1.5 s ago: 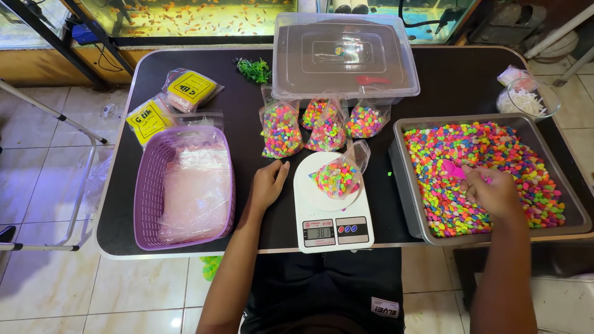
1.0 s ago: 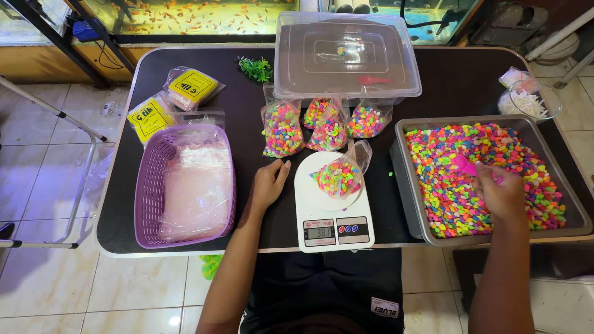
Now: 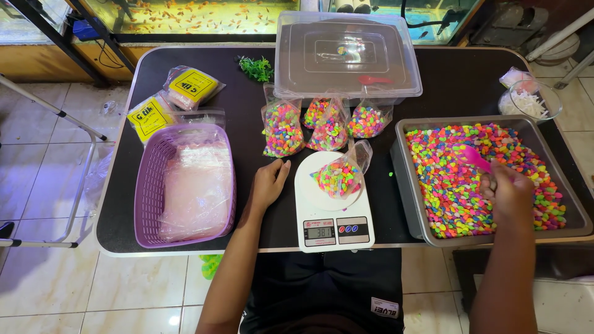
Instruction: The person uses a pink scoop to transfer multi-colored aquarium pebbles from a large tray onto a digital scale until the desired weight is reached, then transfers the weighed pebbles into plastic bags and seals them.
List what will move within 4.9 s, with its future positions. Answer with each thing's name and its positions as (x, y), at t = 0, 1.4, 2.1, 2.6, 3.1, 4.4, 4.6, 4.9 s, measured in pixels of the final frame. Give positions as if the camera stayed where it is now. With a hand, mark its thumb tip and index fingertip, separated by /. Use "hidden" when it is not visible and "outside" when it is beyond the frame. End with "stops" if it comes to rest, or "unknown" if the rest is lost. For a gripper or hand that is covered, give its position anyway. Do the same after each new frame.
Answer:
pink plastic scoop: (478, 161) (366, 171) (388, 171) (471, 187) (495, 210) (462, 185) stops
left hand: (288, 164)/(276, 177) (287, 164)/(281, 179) (287, 165)/(281, 179) (288, 164)/(276, 178) (286, 164)/(274, 178) (276, 168)/(283, 172) stops
right hand: (494, 162)/(489, 184) (365, 169)/(371, 177) (394, 178)/(394, 177) (484, 182)/(485, 194) (508, 203)/(513, 213) (470, 181)/(465, 205) (471, 182)/(466, 207) (467, 180)/(461, 198)

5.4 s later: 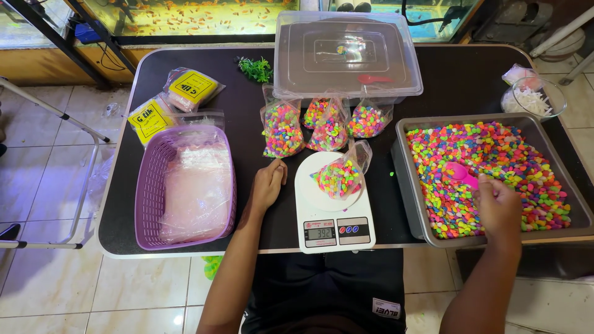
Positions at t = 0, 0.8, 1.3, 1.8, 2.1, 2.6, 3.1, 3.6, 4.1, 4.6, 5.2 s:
pink plastic scoop: (467, 178) (445, 176) (378, 175) (358, 180) (358, 179) (385, 173) (462, 168) (462, 188) (457, 218) (451, 211) (451, 211)
right hand: (481, 177)/(472, 194) (464, 177)/(461, 196) (399, 176)/(395, 184) (377, 180)/(378, 189) (375, 183)/(375, 187) (405, 177)/(411, 182) (478, 169)/(486, 177) (475, 187)/(477, 196) (468, 224)/(470, 240) (472, 229)/(476, 233) (366, 199)/(374, 180)

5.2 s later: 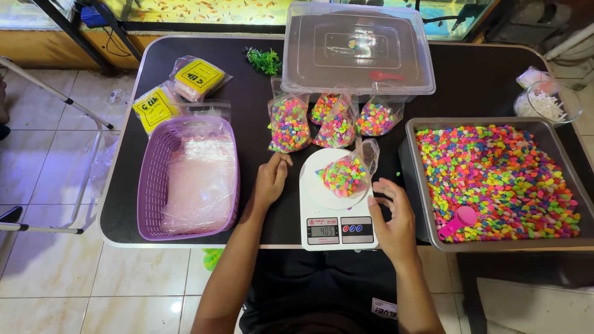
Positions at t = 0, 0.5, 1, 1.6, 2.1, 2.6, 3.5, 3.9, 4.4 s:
clear bag filled with colored pebbles: (347, 173) (350, 173) (351, 170) (374, 150) (383, 134) stops
left hand: (282, 163)/(291, 166) (336, 169)/(354, 167) (340, 156)/(349, 163) (346, 141)/(347, 139) (357, 124)/(360, 120) (362, 124)/(369, 120) (365, 141)/(368, 133) (370, 141)/(368, 131) (369, 130)/(366, 123)
right hand: (372, 199)/(382, 181) (361, 171)/(375, 175) (365, 170)/(368, 173) (398, 144)/(398, 149) (416, 125)/(415, 132) (406, 127)/(406, 131) (397, 158)/(397, 124) (399, 140)/(403, 138) (405, 131)/(405, 127)

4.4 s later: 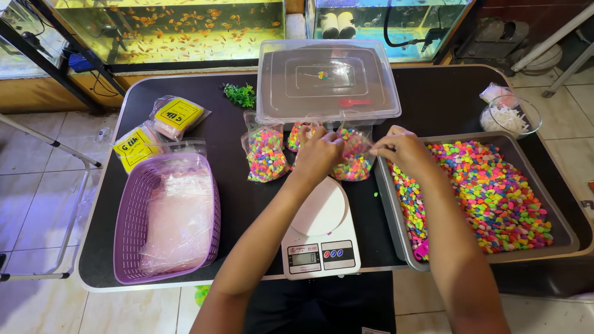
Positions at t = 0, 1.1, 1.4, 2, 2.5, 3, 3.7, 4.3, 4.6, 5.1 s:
clear empty zip bag: hidden hidden (188, 216) (188, 216) (182, 216) (179, 213) (311, 193) (304, 184) (307, 187) (322, 189)
left hand: (342, 155)/(339, 149) (204, 223)/(194, 204) (203, 233)/(189, 211) (188, 235)/(157, 213) (153, 217)/(143, 216) (151, 212)/(144, 210) (286, 203)/(271, 214) (289, 192)/(287, 199) (285, 190)/(282, 194) (305, 203)/(301, 203)
right hand: (375, 154)/(374, 151) (382, 132)/(379, 131) (378, 140)/(375, 140) (354, 175)/(356, 184) (357, 175)/(356, 183) (356, 176)/(354, 185) (328, 213)/(320, 202) (330, 211)/(327, 201) (333, 207)/(329, 206) (338, 177)/(339, 176)

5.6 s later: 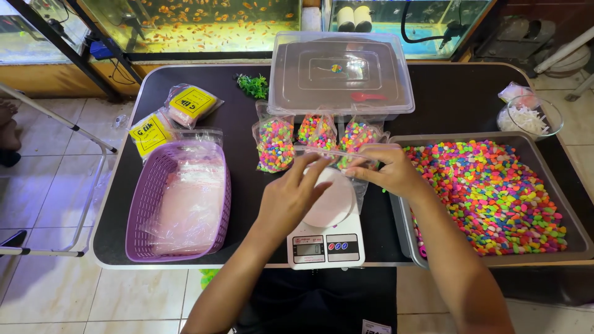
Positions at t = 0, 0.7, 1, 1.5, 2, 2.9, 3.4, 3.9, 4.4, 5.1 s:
pink plastic scoop: (447, 228) (447, 228) (447, 228) (447, 228) (447, 228) (441, 233) (448, 219) (450, 195) (443, 194) (434, 203)
clear empty zip bag: (332, 174) (334, 175) (328, 172) (334, 166) (335, 162) (313, 162) (311, 156) (319, 162) stops
left hand: (328, 180)/(329, 160) (323, 191)/(326, 195) (331, 206)/(336, 202) (327, 196)/(333, 193) (329, 188)/(330, 188) (301, 186)/(311, 186) stops
right hand: (346, 171)/(348, 172) (346, 166)/(347, 163) (350, 151)/(353, 152) (349, 157)/(347, 156) (398, 157)/(388, 146) (441, 257)/(429, 243) (445, 236)/(439, 228) (454, 205)/(455, 188) (449, 197)/(447, 195) (445, 211)/(443, 206)

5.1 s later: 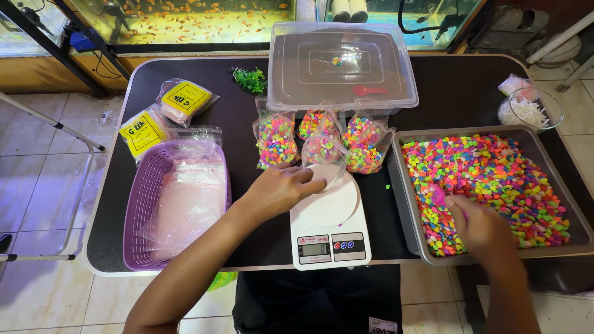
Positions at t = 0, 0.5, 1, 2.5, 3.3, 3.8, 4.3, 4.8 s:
pink plastic scoop: (443, 199) (448, 205) (469, 195) (348, 168) (352, 167) (446, 181) (486, 225) (469, 219)
clear empty zip bag: (324, 161) (325, 163) (329, 164) (331, 171) (332, 175) stops
left hand: (304, 182)/(318, 185) (307, 184)/(323, 185) (312, 188)/(329, 187) (318, 188)/(332, 190) (325, 193)/(325, 186) (326, 193)/(327, 177) (325, 200)/(329, 193) (311, 186)/(322, 188)
right hand: (452, 206)/(448, 201) (455, 207)/(451, 206) (480, 198)/(479, 194) (353, 175)/(352, 171) (361, 166)/(356, 164) (458, 184)/(459, 178) (486, 222)/(497, 228) (472, 218)/(472, 217)

